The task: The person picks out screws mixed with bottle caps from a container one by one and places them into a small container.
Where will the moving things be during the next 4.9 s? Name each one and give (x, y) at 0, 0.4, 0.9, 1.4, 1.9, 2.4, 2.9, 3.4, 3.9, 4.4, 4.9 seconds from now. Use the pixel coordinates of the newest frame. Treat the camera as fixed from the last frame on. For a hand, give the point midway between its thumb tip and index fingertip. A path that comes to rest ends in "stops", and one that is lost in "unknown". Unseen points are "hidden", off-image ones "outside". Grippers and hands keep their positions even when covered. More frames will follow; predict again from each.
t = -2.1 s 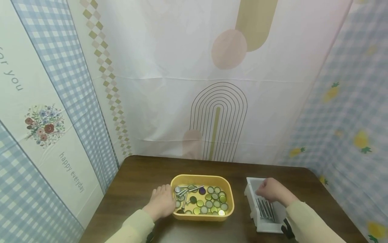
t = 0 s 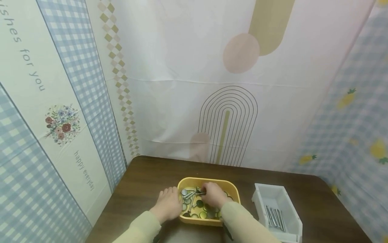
long silver screw: (201, 193) (202, 193) (204, 192) (205, 187) (217, 181) (233, 181) (252, 183) (265, 189) (267, 205) (266, 210) (266, 211)
right hand: (204, 195) (206, 195) (206, 195) (208, 191) (220, 187) (235, 184) (253, 184) (266, 192) (272, 207) (271, 210) (271, 211)

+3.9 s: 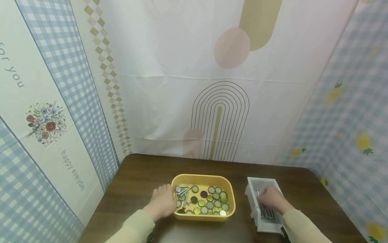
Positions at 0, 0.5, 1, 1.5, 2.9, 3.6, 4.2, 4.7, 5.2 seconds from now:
right hand: (264, 200) (263, 203) (263, 204) (263, 198) (196, 199) (199, 200) stops

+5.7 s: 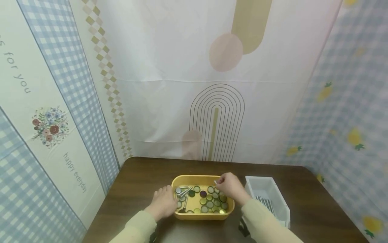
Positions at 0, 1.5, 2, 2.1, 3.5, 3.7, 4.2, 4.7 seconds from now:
long silver screw: (216, 184) (261, 197) (260, 200) (259, 201) hidden hidden hidden hidden
left hand: (175, 196) (176, 187) (175, 191) stops
right hand: (219, 187) (267, 195) (266, 197) (266, 197) (241, 184) (223, 188) (196, 198) (190, 201)

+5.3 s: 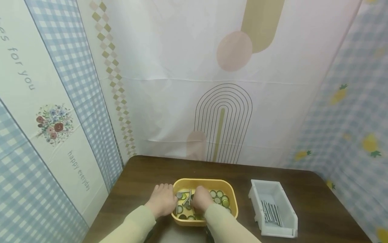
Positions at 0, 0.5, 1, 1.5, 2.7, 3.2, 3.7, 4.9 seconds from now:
long silver screw: (189, 200) (189, 201) (188, 201) (188, 201) (199, 193) (230, 192) (262, 189) (265, 209)
right hand: (196, 203) (196, 202) (196, 202) (196, 203) (204, 199) (233, 196) (268, 192) (272, 207)

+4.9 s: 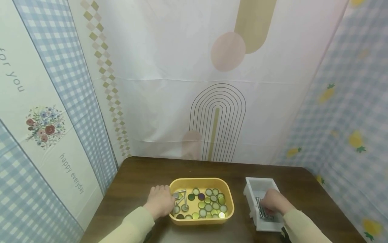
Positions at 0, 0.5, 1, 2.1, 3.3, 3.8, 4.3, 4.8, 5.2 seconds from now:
long silver screw: (186, 198) (186, 198) (186, 198) (186, 198) (189, 199) (208, 190) (231, 188) (250, 187) (261, 193)
right hand: (266, 204) (259, 191) (239, 177) (193, 199) (195, 201) (212, 194) (234, 191) (254, 191) (266, 196)

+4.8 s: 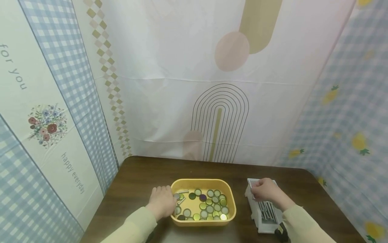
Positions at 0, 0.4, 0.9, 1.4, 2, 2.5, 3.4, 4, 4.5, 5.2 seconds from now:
long silver screw: (252, 188) (262, 194) (264, 201) (264, 206) (262, 207) hidden hidden hidden hidden hidden
right hand: (256, 192) (268, 198) (271, 203) (270, 208) (268, 205) (246, 189) (189, 201) (188, 202) (200, 202) (198, 202)

